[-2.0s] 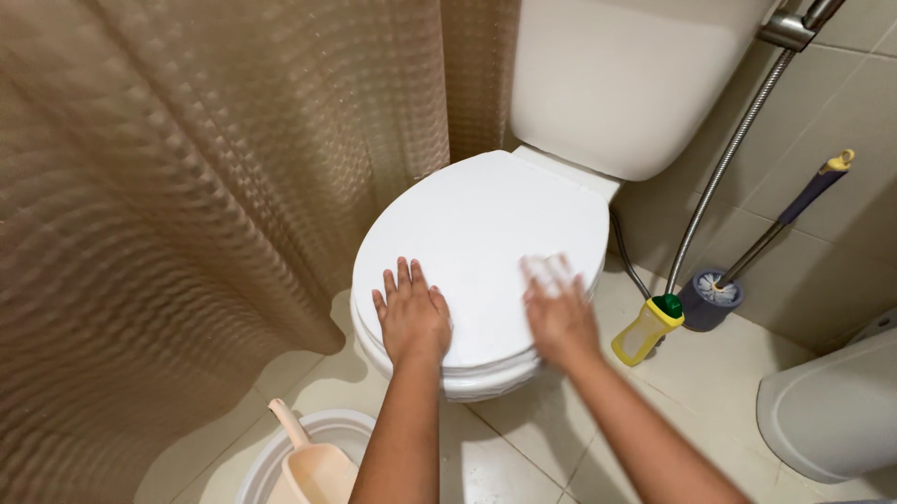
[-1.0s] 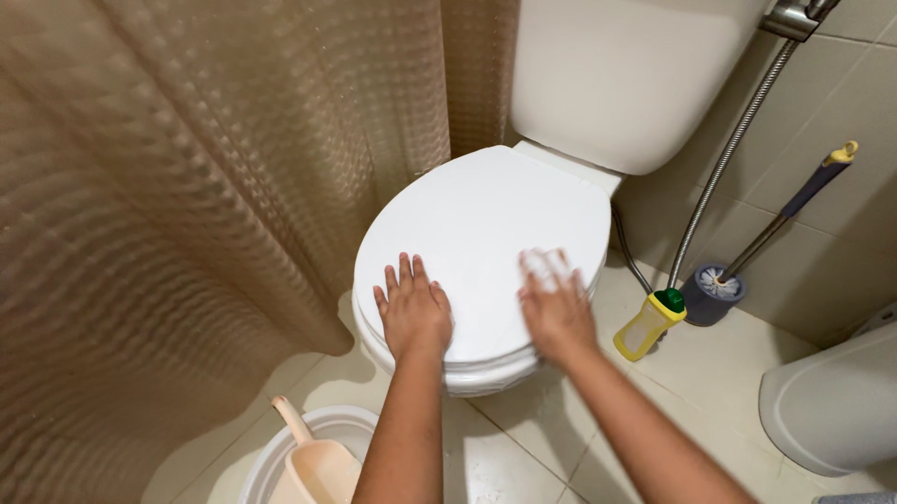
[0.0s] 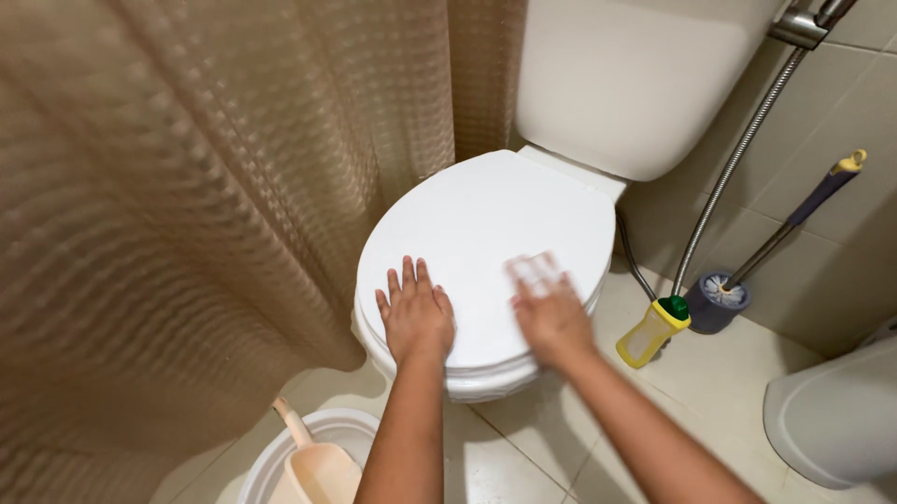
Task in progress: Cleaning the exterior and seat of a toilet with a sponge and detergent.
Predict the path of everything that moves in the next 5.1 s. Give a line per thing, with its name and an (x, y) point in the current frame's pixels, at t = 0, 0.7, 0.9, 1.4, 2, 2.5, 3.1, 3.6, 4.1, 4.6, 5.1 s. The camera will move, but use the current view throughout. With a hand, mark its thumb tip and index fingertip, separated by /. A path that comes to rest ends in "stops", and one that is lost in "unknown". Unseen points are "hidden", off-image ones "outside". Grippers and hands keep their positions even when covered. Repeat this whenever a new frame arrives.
soapy orange sponge: (534, 274) (424, 245) (458, 215) (568, 185) (421, 177) (474, 158) (494, 158) (581, 191) (380, 295) (570, 217) (374, 268)
left hand: (437, 289)/(418, 261) (422, 276)/(393, 259) (425, 280)/(396, 261) (428, 271)/(397, 247) (422, 270)/(379, 253) (422, 269)/(381, 251) (424, 270)/(383, 251) (430, 283)/(397, 260) (360, 312)/(345, 288) (428, 320)/(404, 285) (361, 288)/(347, 258)
right hand: (511, 297)/(510, 264) (414, 277)/(408, 253) (447, 239)/(437, 216) (541, 197)/(551, 176) (413, 197)/(407, 181) (456, 172)/(458, 158) (480, 170)/(481, 154) (556, 200)/(565, 177) (377, 331)/(365, 296) (542, 231)/(543, 205) (371, 312)/(358, 278)

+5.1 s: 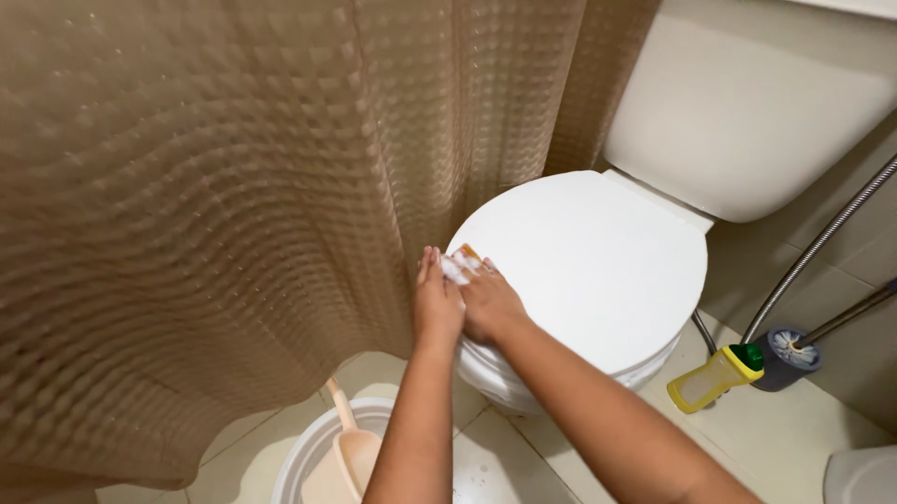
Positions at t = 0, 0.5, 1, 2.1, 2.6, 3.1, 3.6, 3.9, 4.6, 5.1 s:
soapy orange sponge: (461, 263) (696, 251) (533, 332) (556, 357) (655, 309) (683, 227) (642, 207) (622, 197) (569, 171) (648, 193)
left hand: (444, 280)/(435, 249) (477, 299)/(469, 272) (491, 296)/(479, 277) (515, 303)/(500, 271) (516, 300)/(501, 268) (517, 296)/(503, 265) (498, 270)/(482, 246) (488, 264)/(476, 246) (490, 264)/(469, 240) (492, 273)/(472, 246)
right hand: (453, 304)/(443, 270) (666, 258)/(675, 235) (508, 354)/(517, 314) (524, 380)/(540, 338) (637, 312)/(633, 288) (652, 231)/(669, 212) (463, 331)/(450, 288) (458, 322)/(443, 292) (549, 177)/(553, 165) (627, 193)/(638, 178)

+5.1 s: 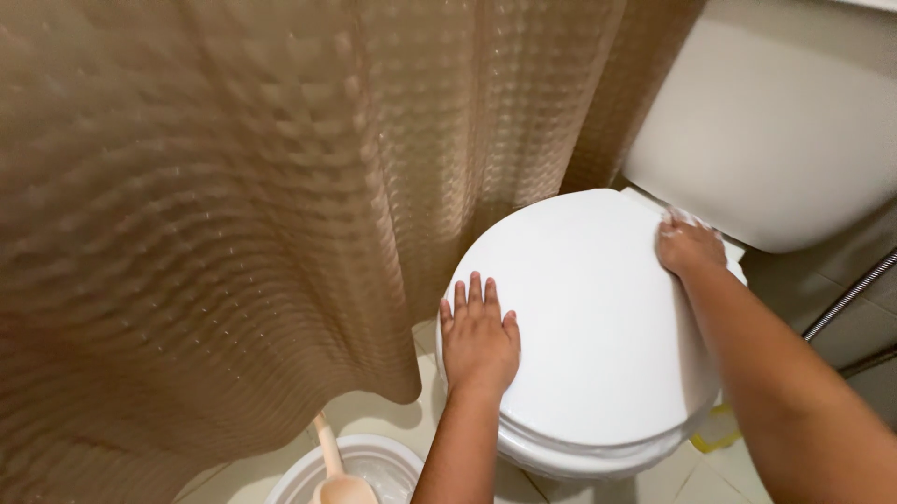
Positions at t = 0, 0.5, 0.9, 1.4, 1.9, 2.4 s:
soapy orange sponge: (685, 223) (728, 264) (623, 307) (673, 309) (557, 345) (626, 340)
left hand: (511, 315)/(488, 281) (519, 347)/(496, 307) (522, 364)/(499, 321) (517, 370)/(516, 330) (507, 341)/(515, 307) (517, 341)/(517, 310)
right hand: (662, 222)/(674, 205) (695, 271)/(704, 251) (610, 309)/(611, 302) (672, 303)/(662, 298) (550, 354)/(540, 334) (614, 351)/(609, 337)

